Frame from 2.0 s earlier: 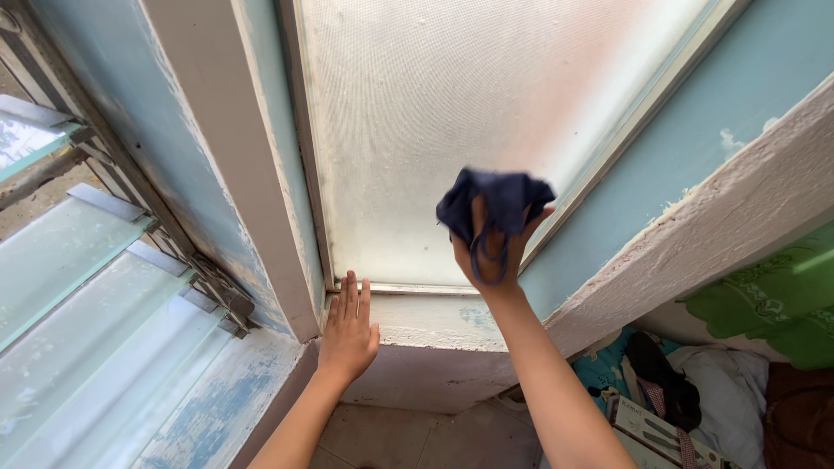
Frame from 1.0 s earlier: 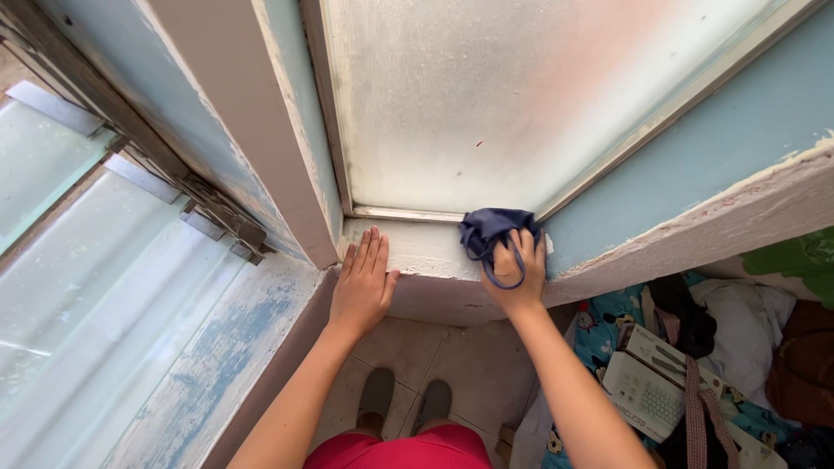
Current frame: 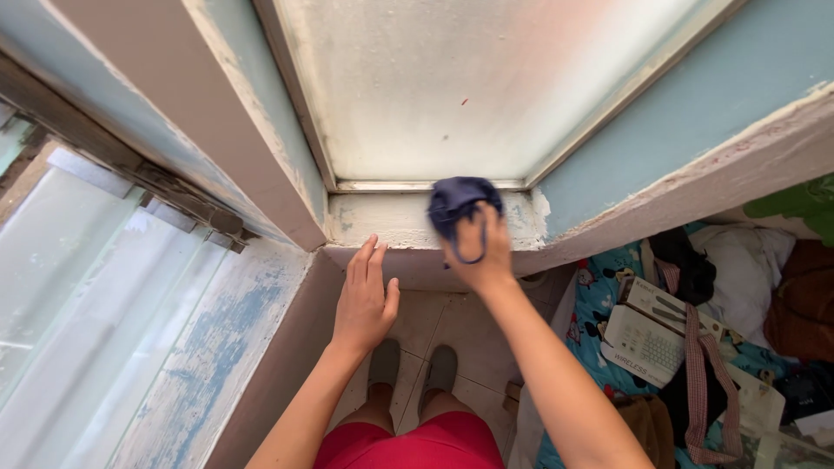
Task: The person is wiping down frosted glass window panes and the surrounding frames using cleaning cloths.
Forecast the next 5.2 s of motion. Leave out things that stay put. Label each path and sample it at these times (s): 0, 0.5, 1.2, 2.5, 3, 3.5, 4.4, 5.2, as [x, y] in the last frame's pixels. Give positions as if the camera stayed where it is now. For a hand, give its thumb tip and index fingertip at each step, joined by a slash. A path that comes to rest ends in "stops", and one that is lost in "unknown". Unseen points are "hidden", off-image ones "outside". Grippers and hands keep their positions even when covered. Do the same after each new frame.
navy blue cloth with white trim: [464, 208] [485, 208] [381, 221] [361, 159] [356, 206] [504, 224] [312, 322] [215, 389]
left hand: [393, 282]/[382, 244] [391, 275]/[386, 242] [369, 266]/[362, 232] [335, 276]/[324, 245] [353, 284]/[352, 266] [392, 243]/[367, 211] [281, 405]/[230, 396] outside
right hand: [443, 235]/[458, 208] [463, 232]/[486, 211] [400, 250]/[389, 217] [362, 194]/[340, 148] [360, 241]/[337, 213] [487, 248]/[487, 209] [319, 310]/[288, 299] [236, 426]/[182, 408]

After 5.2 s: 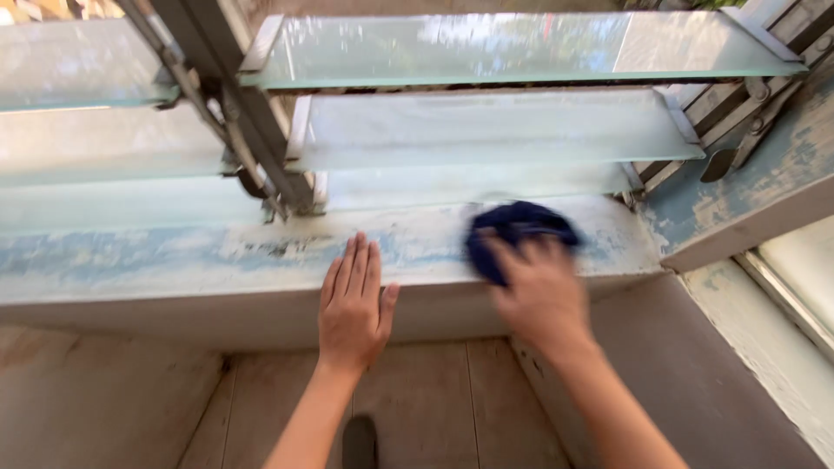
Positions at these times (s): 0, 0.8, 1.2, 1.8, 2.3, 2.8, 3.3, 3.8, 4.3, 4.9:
navy blue cloth with white trim: [520, 240] [567, 233] [503, 229] [575, 210] [346, 236] [551, 240] [224, 281] [232, 245] [30, 249] [110, 276]
left hand: [391, 281]/[370, 240] [383, 284]/[370, 254] [382, 283]/[372, 254] [369, 292]/[359, 258] [295, 315]/[276, 275] [234, 332]/[213, 293] [137, 332]/[122, 302] [56, 315]/[35, 286] outside [63, 358]/[56, 291]
right hand: [488, 279]/[490, 223] [523, 254]/[550, 228] [446, 226]/[469, 198] [534, 220]/[560, 207] [313, 263]/[320, 230] [505, 259]/[531, 233] [197, 310]/[194, 272] [201, 266]/[228, 238] outside [119, 324]/[96, 297]

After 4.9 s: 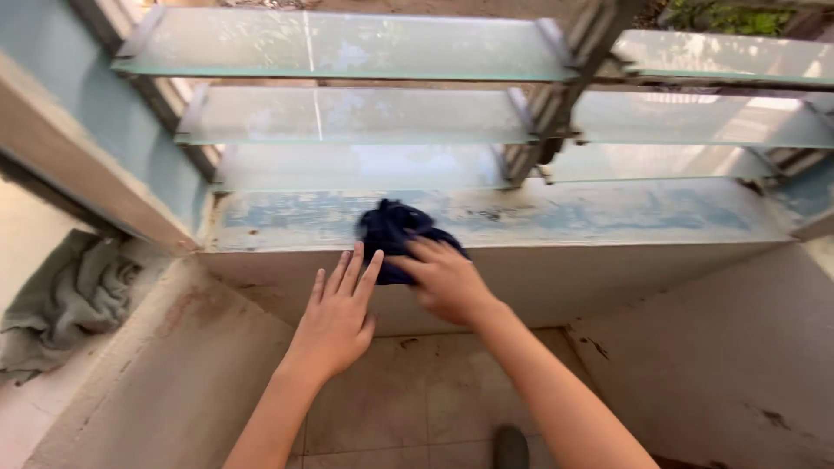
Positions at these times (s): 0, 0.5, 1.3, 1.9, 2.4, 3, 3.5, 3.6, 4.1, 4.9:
navy blue cloth with white trim: [405, 240] [803, 225] [806, 217] [781, 174] [809, 239] [802, 187] [735, 173] [765, 168] [661, 167] [618, 165]
left hand: [374, 308]/[376, 248] [609, 256]/[596, 214] [661, 185]/[675, 156] [685, 216]/[696, 174] [669, 201]/[680, 173] [660, 193]/[678, 182] [661, 205]/[677, 183] [659, 205]/[676, 181] [651, 208]/[661, 181] [611, 207]/[624, 177]
right hand: [412, 281]/[394, 257] [820, 205]/[794, 194] outside/[804, 187] [727, 182]/[728, 156] outside/[827, 211] [777, 196]/[786, 172] [709, 183]/[706, 158] [732, 168]/[739, 154] [642, 165]/[626, 152] [585, 166]/[573, 155]

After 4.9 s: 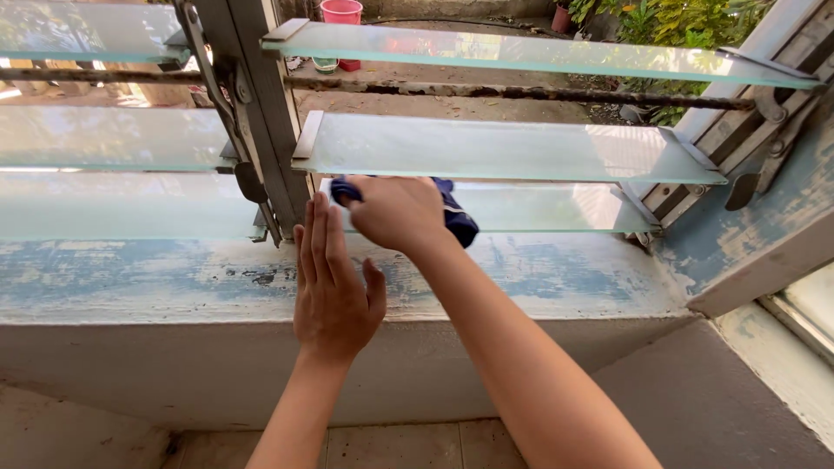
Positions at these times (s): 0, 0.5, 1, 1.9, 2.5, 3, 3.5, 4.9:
navy blue cloth with white trim: [410, 205] [421, 216] [623, 236] [331, 394] [138, 220] [126, 226] [64, 223] outside
left hand: [361, 258]/[334, 210] [362, 261]/[337, 206] [359, 261]/[345, 211] [287, 370]/[300, 327] [5, 292]/outside outside outside outside
right hand: [353, 203]/[352, 191] [395, 253]/[378, 219] [611, 272]/[591, 236] [337, 342]/[343, 299] [111, 245]/[138, 227] [90, 212]/[140, 215] [41, 217]/[65, 198] outside

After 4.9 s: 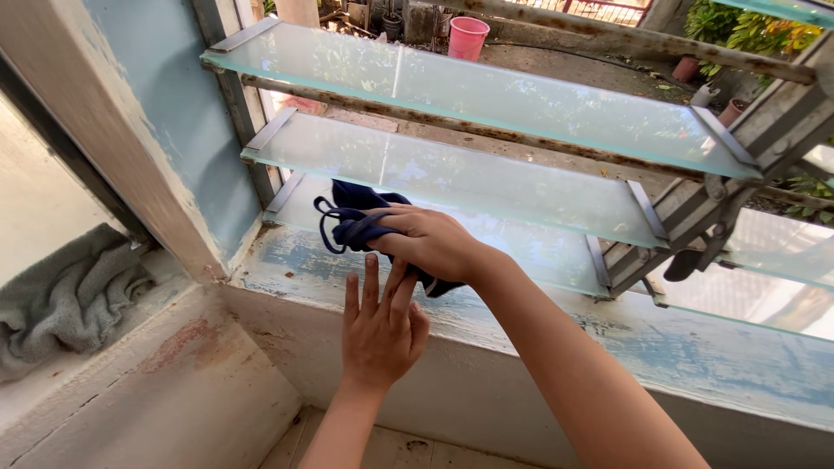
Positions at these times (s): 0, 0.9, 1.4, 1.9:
navy blue cloth with white trim: [380, 228] [566, 283] [565, 324] [659, 358]
right hand: [378, 244]/[364, 237] [556, 317]/[550, 290] [614, 327]/[593, 300] [687, 348]/[648, 304]

